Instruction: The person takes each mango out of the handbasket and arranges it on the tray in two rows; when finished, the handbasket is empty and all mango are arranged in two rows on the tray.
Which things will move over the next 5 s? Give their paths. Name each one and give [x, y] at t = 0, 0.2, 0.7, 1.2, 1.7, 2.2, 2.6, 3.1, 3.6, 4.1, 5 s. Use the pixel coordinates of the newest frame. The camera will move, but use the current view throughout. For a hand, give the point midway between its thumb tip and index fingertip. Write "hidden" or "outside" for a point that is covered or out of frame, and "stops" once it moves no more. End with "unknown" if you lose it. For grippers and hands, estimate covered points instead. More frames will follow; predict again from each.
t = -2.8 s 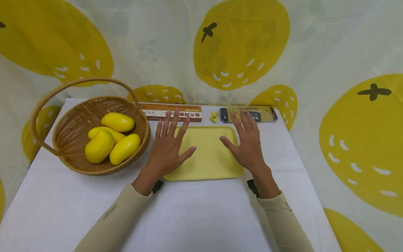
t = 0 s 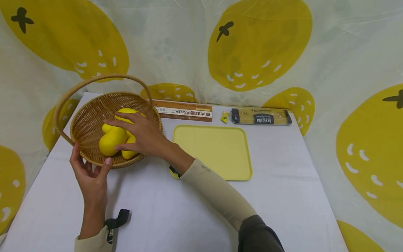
yellow mango: [113, 141] [113, 141] [112, 143] [111, 144] [114, 139] [120, 133] [133, 128] [160, 119] [182, 116] [188, 124] [189, 129]
right hand: [113, 137] [110, 138] [108, 143] [110, 145] [112, 139] [120, 131] [133, 126] [160, 117] [184, 113] [190, 122] [192, 127]

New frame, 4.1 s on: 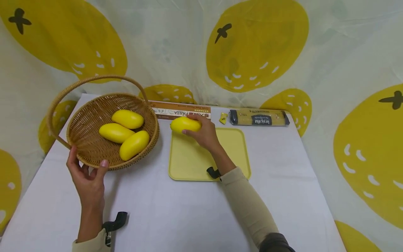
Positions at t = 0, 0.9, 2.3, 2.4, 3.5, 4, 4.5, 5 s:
yellow mango: [186, 125] [187, 131] [185, 134] stops
yellow mango: [134, 145] [134, 145] [134, 145] [134, 145] [130, 152] stops
left hand: [94, 154] [94, 154] [94, 155] [94, 156] [97, 159] stops
right hand: [188, 123] [190, 128] [166, 123] [162, 124] [126, 144] [129, 148] [133, 149] [132, 150]

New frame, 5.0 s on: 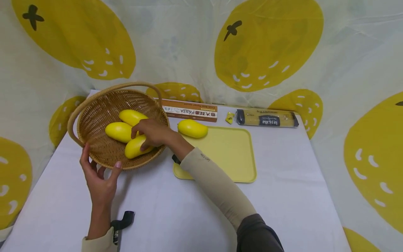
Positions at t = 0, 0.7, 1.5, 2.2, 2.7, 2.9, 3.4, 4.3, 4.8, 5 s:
yellow mango: [138, 146] [132, 140] [144, 133] [171, 128] [190, 128] [196, 130] [212, 134] [231, 136] [228, 132] [227, 132]
right hand: [138, 145] [133, 139] [146, 132] [175, 127] [195, 128] [201, 130] [216, 133] [236, 132] [233, 129] [232, 128]

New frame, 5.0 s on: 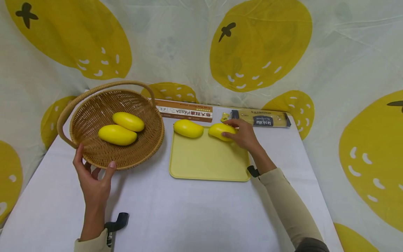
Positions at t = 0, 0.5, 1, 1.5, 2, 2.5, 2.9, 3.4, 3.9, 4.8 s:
yellow mango: [118, 135] [118, 135] [118, 135] [118, 135] [118, 135] [118, 135] [118, 135] [118, 135] [116, 135] [118, 144]
right hand: [227, 128] [227, 128] [223, 125] [201, 124] [172, 125] [148, 128] [133, 130] [117, 131] [113, 130] [116, 143]

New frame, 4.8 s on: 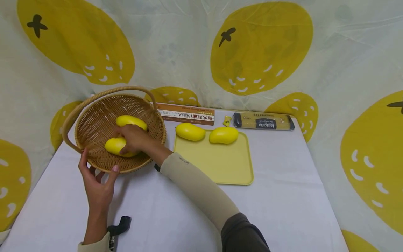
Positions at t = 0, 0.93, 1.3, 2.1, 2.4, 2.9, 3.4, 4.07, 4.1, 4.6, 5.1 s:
yellow mango: [120, 147] [118, 150] [122, 139] [139, 132] [150, 132] [166, 137] [176, 144] [182, 152] [182, 152] [182, 151] [185, 149]
right hand: [119, 147] [117, 150] [121, 138] [139, 131] [151, 132] [170, 136] [180, 144] [185, 152] [185, 152] [184, 151] [182, 147]

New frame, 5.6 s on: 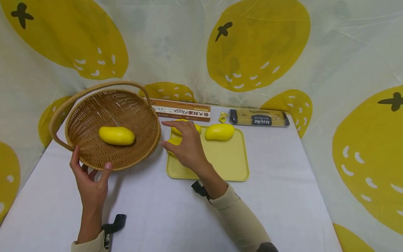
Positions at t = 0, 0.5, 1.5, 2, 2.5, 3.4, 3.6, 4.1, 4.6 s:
yellow mango: [117, 136] [117, 136] [117, 136] [114, 135] [112, 134] [116, 148] [114, 148] [110, 143] [114, 144]
right hand: [164, 134] [138, 131] [113, 131] [108, 132] [109, 134] [112, 148] [111, 146] [107, 141] [113, 143]

